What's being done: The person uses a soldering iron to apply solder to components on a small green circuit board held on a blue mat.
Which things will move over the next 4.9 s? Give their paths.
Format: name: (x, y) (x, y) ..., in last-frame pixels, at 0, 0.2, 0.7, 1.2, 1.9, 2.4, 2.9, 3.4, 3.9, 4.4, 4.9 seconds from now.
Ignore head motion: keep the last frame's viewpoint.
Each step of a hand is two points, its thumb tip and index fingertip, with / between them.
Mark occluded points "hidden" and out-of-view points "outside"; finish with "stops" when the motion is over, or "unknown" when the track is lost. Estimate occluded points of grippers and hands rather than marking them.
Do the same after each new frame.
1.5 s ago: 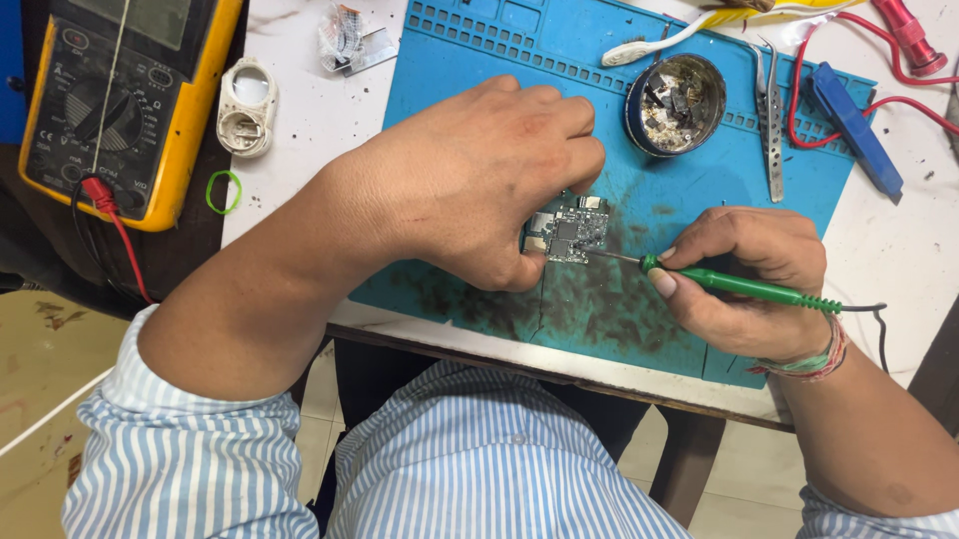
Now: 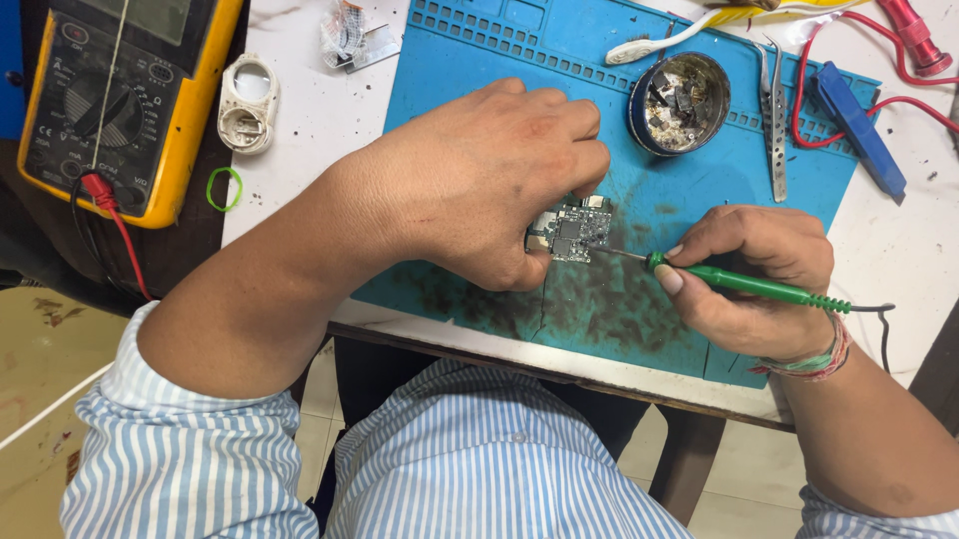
green soldering iron: (733, 280) (732, 281) (727, 281) (734, 274) (721, 267) (731, 270) (840, 251) (812, 254) (752, 263) (741, 267) (739, 266)
left hand: (530, 258)/(558, 190) (528, 257)/(558, 191) (529, 259)/(556, 190) (531, 257)/(559, 187) (525, 267)/(551, 186) (524, 261)/(552, 188) (544, 246)/(577, 198) (532, 171)/(593, 158) (537, 267)/(567, 179) stops
right hand: (668, 269)/(684, 261) (668, 269)/(684, 261) (665, 269)/(682, 262) (674, 258)/(692, 253) (666, 256)/(680, 244) (677, 255)/(691, 248) (840, 245)/(834, 210) (794, 223)/(813, 206) (694, 245)/(712, 240) (680, 250)/(696, 241) (678, 249)/(693, 243)

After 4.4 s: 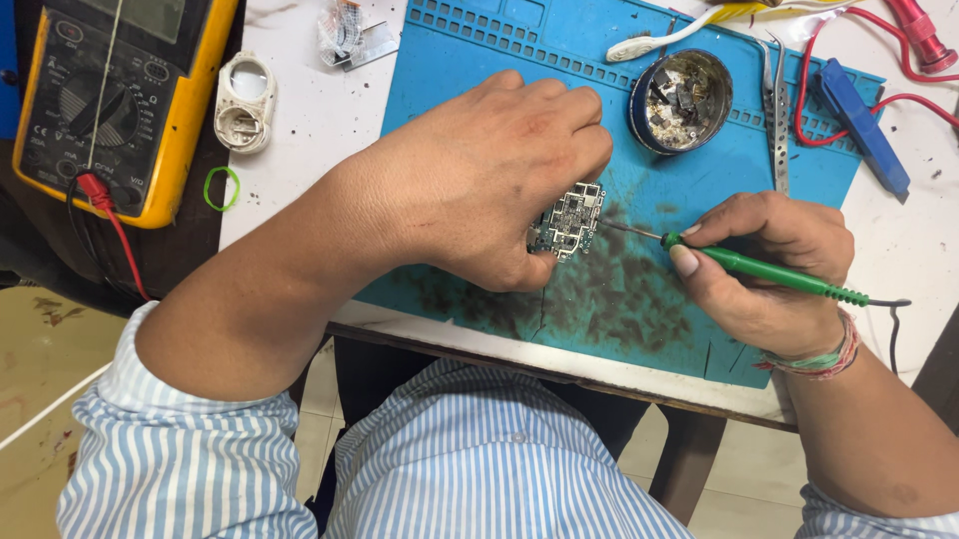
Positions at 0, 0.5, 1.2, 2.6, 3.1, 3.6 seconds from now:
green soldering iron: (742, 265) (740, 265) (729, 264) (731, 264) (777, 263) (950, 318)
left hand: (536, 257)/(567, 168) (538, 258)/(565, 170) (542, 257)/(566, 170) (540, 257)/(566, 169) (540, 261)/(564, 178) (538, 260)/(564, 187)
right hand: (681, 248)/(697, 240) (679, 248)/(694, 241) (673, 253)/(688, 244) (674, 248)/(688, 240) (720, 236)/(739, 232) (911, 276)/(916, 271)

